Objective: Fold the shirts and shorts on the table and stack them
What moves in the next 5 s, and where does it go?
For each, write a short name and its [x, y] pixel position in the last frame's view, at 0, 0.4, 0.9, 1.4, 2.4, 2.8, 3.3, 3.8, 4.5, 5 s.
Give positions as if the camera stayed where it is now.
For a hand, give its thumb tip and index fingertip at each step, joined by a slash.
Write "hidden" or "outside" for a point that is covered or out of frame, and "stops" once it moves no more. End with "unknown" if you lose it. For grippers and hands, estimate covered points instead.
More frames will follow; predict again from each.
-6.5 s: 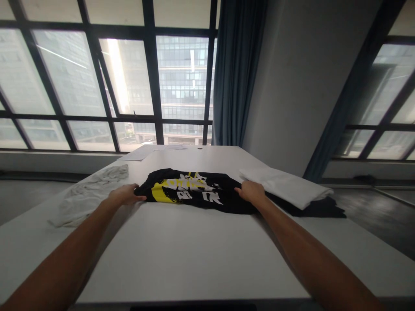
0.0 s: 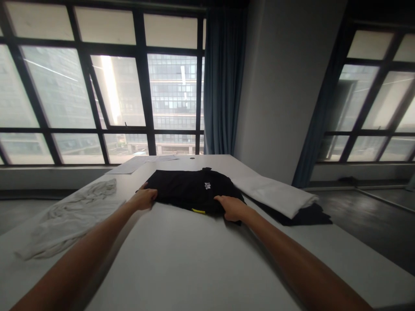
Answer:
black T-shirt with white and yellow print: [193, 190] [189, 191] [183, 205] [181, 209] [174, 211] [172, 211] [172, 211] [178, 193] [182, 199] [181, 201]
left hand: [150, 201]/[156, 199] [137, 208]/[139, 208] [138, 214]/[137, 212] [117, 243]/[128, 213] [141, 204]/[141, 200] [140, 202]/[141, 198] [139, 208]/[140, 202] [138, 208]/[141, 204] [124, 218]/[124, 219] [113, 226]/[109, 228]
right hand: [229, 214]/[215, 202] [234, 212]/[229, 207] [216, 207]/[221, 199] unknown

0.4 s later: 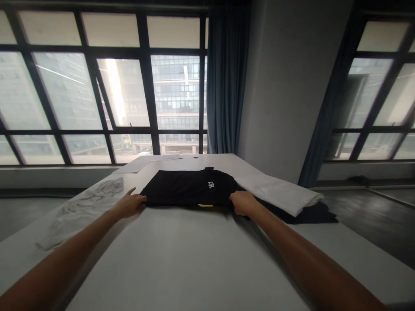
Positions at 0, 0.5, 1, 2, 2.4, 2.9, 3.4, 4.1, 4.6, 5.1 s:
black T-shirt with white and yellow print: [193, 189] [187, 203] [185, 207] [178, 209] [177, 209] [177, 209] [183, 192] [187, 197] [185, 199] [185, 202]
left hand: [144, 205]/[146, 206] [144, 211]/[144, 209] [126, 238]/[135, 210] [147, 202]/[147, 198] [147, 200]/[147, 197] [145, 206]/[146, 200] [145, 206]/[147, 202] [132, 214]/[132, 215] [122, 222]/[118, 224] unknown
right hand: [237, 210]/[233, 206] [220, 206]/[224, 198] unknown

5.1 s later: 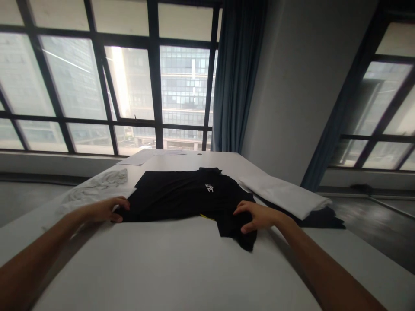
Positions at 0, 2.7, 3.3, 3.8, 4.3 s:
black T-shirt with white and yellow print: [191, 196] [191, 214] [191, 210] [192, 202] [192, 195]
right hand: [245, 234]/[234, 216] [262, 231]/[254, 220] [245, 198]/[246, 202] [223, 206]/[226, 193] [240, 200]/[243, 192]

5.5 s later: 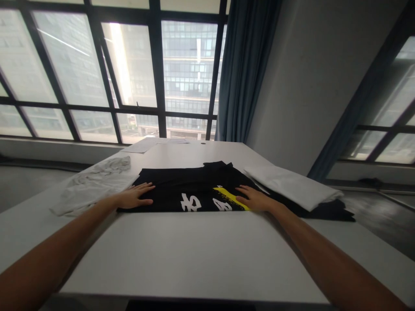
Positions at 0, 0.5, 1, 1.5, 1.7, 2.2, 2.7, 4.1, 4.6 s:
black T-shirt with white and yellow print: [193, 190] [188, 195] [191, 189] [193, 194] [194, 194] [193, 194] [192, 195] [174, 194] [186, 183]
left hand: [153, 201]/[155, 187] [154, 173]/[153, 171] [150, 165]/[152, 164] [142, 184]/[144, 184] [142, 187]/[140, 184] [134, 190]/[132, 187] [153, 194]/[157, 186] [140, 207]/[147, 193] [164, 202]/[169, 194]
right hand: [234, 196]/[235, 189] [217, 162]/[217, 162] [229, 157]/[228, 153] [240, 184]/[236, 185] [246, 193]/[243, 192] [240, 199]/[243, 196] [228, 196]/[239, 189] [198, 167]/[206, 165] [203, 160]/[208, 157]

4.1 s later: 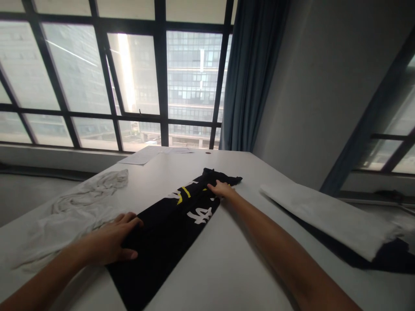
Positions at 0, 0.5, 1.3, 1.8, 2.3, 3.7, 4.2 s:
black T-shirt with white and yellow print: [178, 223] [194, 208] [228, 236] [234, 242] [232, 243] [238, 239] [245, 238]
left hand: [133, 253]/[144, 227] [167, 247]/[172, 230] [203, 279]/[206, 273] outside/[216, 294] [225, 298]/[224, 299] [233, 279]/[237, 269] [241, 252]/[242, 254]
right hand: [206, 184]/[215, 181] [213, 177]/[218, 172] [278, 250]/[259, 243] [280, 271]/[269, 271] [251, 298]/[243, 276] [257, 294]/[252, 273] [269, 276]/[253, 265]

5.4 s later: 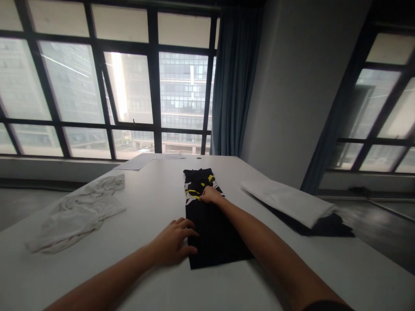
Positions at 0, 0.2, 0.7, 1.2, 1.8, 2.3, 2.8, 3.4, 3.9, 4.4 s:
black T-shirt with white and yellow print: [209, 214] [208, 213] [207, 213] [206, 224] [214, 223] [208, 211] [206, 211] [211, 232] [207, 226] [209, 227]
left hand: [196, 251]/[200, 238] [197, 253]/[200, 241] [196, 258]/[200, 257] [190, 250]/[195, 250] [191, 253]/[190, 257] [188, 209]/[183, 202] [186, 229]/[186, 223] [194, 246]/[188, 252] [193, 235]/[192, 217] [189, 239]/[190, 241]
right hand: [200, 198]/[203, 197] [204, 197]/[208, 197] [191, 195]/[194, 190] [218, 210]/[212, 205] [246, 244]/[239, 244] [229, 207]/[229, 204] [231, 224]/[227, 215] [244, 245]/[236, 239] [220, 229]/[214, 217] [236, 227]/[227, 226]

